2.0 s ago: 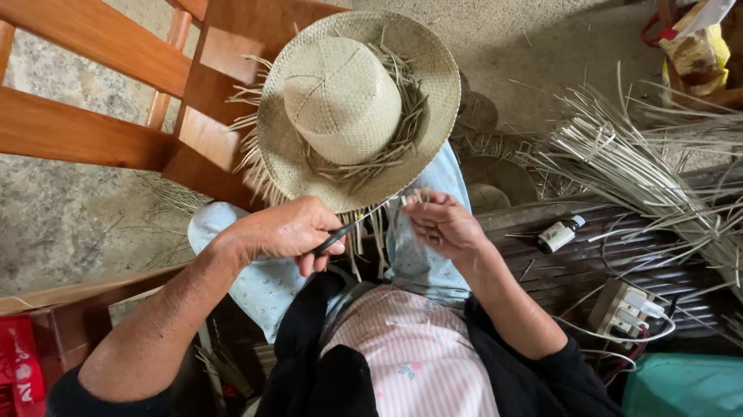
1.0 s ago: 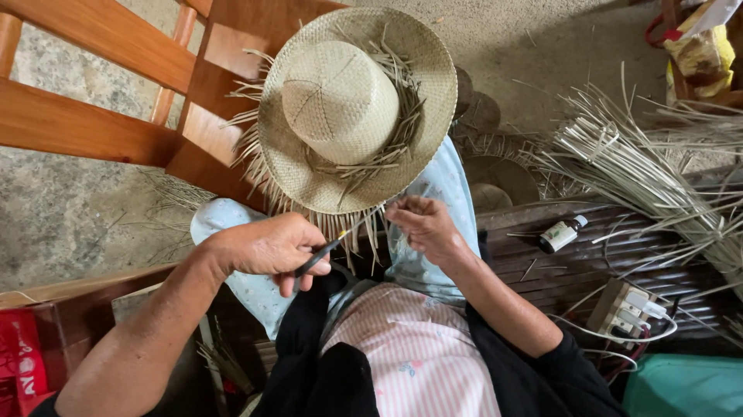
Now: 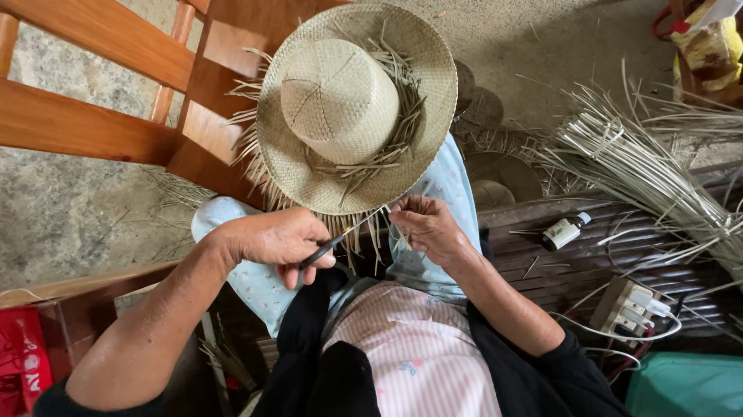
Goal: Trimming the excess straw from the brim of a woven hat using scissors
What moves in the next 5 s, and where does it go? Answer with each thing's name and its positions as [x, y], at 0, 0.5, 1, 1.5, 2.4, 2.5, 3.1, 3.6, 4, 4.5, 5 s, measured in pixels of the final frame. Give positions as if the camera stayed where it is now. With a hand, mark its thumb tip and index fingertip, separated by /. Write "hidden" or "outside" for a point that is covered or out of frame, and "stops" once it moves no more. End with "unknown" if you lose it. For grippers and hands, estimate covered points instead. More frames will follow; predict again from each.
woven straw hat: [355, 108] [351, 106] [329, 114] [342, 113] [326, 122] [325, 121] [327, 119] [324, 121] [331, 115] stops
black-handled scissors: [342, 235] [347, 229] [289, 258] [285, 199] [353, 202] [344, 199] [260, 202] [358, 204] [363, 190] [343, 237] [349, 227]
left hand: [332, 265]/[325, 270] [338, 249]/[331, 258] [300, 284]/[296, 286] [292, 213]/[268, 194] [339, 222]/[328, 199] [333, 221]/[318, 196] [289, 207]/[263, 193] [359, 216]/[341, 193] [354, 213]/[348, 190] [354, 267]/[345, 274] [350, 259]/[332, 265]
right hand: [389, 214]/[395, 214] [398, 219]/[401, 217] [342, 188]/[326, 160] [420, 168]/[421, 192] [396, 195]/[404, 197] [399, 197]/[409, 203] [414, 179]/[424, 182] [403, 189]/[405, 187] [400, 192]/[401, 188] [390, 200]/[391, 196] [394, 199]/[396, 198]

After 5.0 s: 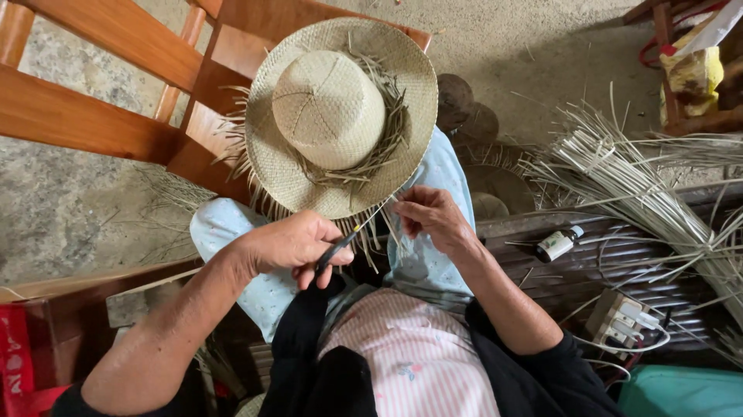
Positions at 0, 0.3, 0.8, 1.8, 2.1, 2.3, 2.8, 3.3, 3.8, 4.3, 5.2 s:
black-handled scissors: [354, 231] [359, 218] [359, 215] [357, 215] [359, 219] [361, 217] [342, 227] [343, 220] [356, 240] [359, 222] [357, 218]
left hand: [354, 261]/[336, 268] [356, 243]/[339, 253] [355, 235]/[349, 247] [346, 244]/[344, 250] [351, 246]/[346, 254] [355, 244]/[345, 253] [338, 259]/[332, 262] [339, 257]/[335, 256] [351, 276]/[338, 281] [353, 252]/[341, 261] [350, 256]/[339, 259]
right hand: [395, 205]/[397, 205] [396, 205]/[400, 205] [397, 201]/[404, 202] [400, 204]/[404, 204] [398, 206]/[403, 208] [400, 205]/[404, 206] [416, 210]/[410, 201] [397, 186]/[398, 185] [403, 207]/[405, 209] [402, 206]/[404, 208] [409, 211]/[402, 193]

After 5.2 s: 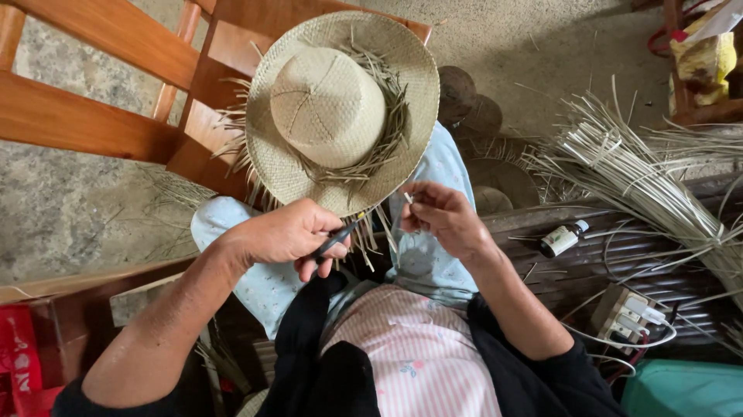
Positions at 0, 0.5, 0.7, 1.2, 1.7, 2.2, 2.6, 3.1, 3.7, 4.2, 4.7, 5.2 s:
black-handled scissors: [358, 218] [344, 217] [349, 226] [357, 234] [356, 231] [361, 223] [365, 216] [356, 225] [351, 235] [353, 228] [359, 220] [353, 222]
left hand: [350, 256]/[340, 259] [340, 255]/[330, 259] [344, 266]/[332, 268] [351, 272]/[337, 274] [350, 268]/[337, 271] [353, 256]/[340, 262] [357, 246]/[346, 254] [343, 261]/[336, 265] [343, 268]/[327, 274] [342, 258]/[328, 266] [348, 251]/[337, 259] [340, 260]/[334, 263]
right hand: [411, 209]/[404, 190] [384, 202]/[384, 203] [415, 181]/[414, 178] [404, 198]/[407, 197] [406, 197]/[410, 198] [404, 199]/[408, 200] [401, 202]/[406, 202] [382, 213]/[388, 219] [400, 207]/[402, 210] [397, 209]/[403, 212] [402, 211]/[403, 209] [397, 208]/[402, 216]

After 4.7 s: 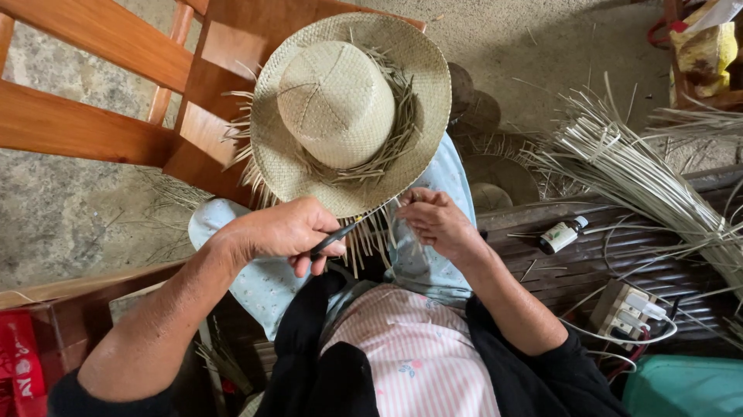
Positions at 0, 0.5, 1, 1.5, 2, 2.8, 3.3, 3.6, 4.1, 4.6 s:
black-handled scissors: [355, 221] [349, 224] [342, 219] [337, 223] [346, 240] [359, 226] [358, 225] [345, 232] [337, 239] [341, 249]
left hand: [344, 253]/[333, 261] [336, 262]/[330, 265] [335, 261]/[321, 265] [335, 262]/[320, 266] [343, 278]/[330, 281] [352, 259]/[334, 264] [348, 263]/[333, 268] [335, 271]/[324, 276] [329, 279]/[315, 282] [333, 288]/[319, 293]
right hand: [399, 210]/[400, 208] [394, 208]/[399, 216] [411, 182]/[416, 186] [383, 206]/[387, 222] [401, 196]/[408, 199] [397, 204]/[406, 210] [416, 199]/[418, 202] [385, 214]/[398, 221] [382, 212]/[389, 215] [394, 214]/[400, 216]

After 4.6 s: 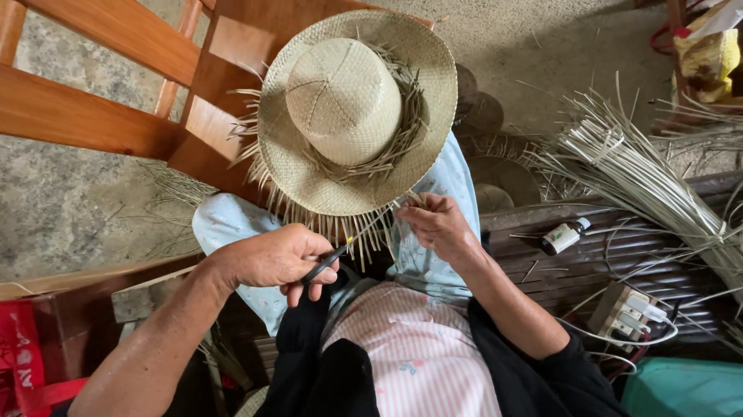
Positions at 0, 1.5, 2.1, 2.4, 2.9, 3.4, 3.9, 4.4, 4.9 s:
woven straw hat: [356, 111] [358, 119] [359, 117] [362, 116] [354, 115] [344, 120] [339, 114] [323, 130] [323, 115]
black-handled scissors: [347, 242] [352, 240] [358, 233] [362, 225] [335, 254] [294, 230] [317, 210] [346, 225] [325, 174]
left hand: [339, 280]/[325, 285] [345, 275]/[330, 280] [348, 267]/[334, 273] [351, 250]/[340, 258] [333, 281]/[324, 286] [321, 236]/[296, 212] [315, 223]/[298, 197] [339, 231]/[329, 210] [341, 189]/[311, 169]
right hand: [399, 210]/[405, 213] [404, 214]/[414, 216] [401, 215]/[409, 217] [401, 214]/[408, 217] [404, 189]/[411, 187] [399, 179]/[396, 179] [416, 185]/[424, 197] [425, 145]/[423, 162] [367, 184]/[378, 192]

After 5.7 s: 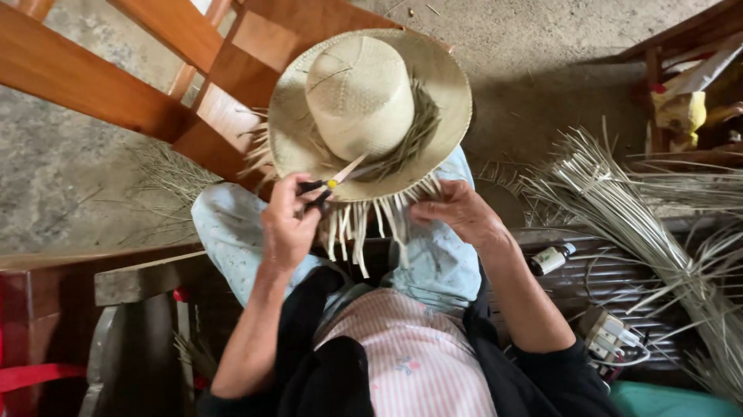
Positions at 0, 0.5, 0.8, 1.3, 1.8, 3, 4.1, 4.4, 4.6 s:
woven straw hat: [369, 114] [385, 114] [383, 112] [382, 111] [382, 111] [381, 111] [391, 113] stops
black-handled scissors: [331, 184] [311, 184] [361, 209] [355, 203] [346, 198] [383, 228] [396, 209] stops
left hand: [319, 201]/[307, 175] [314, 203]/[299, 178] [362, 247]/[362, 224] [363, 247]/[360, 223] [366, 238]/[358, 216] [383, 263]/[363, 268] [385, 239]/[365, 244] [387, 240]/[366, 247] [393, 238]/[372, 244]
right hand: [406, 208]/[416, 208] [413, 201]/[420, 200] [418, 189]/[420, 196] [443, 203]/[443, 202] [553, 347]/[562, 336] [420, 201]/[419, 201] [428, 197]/[429, 203] stops

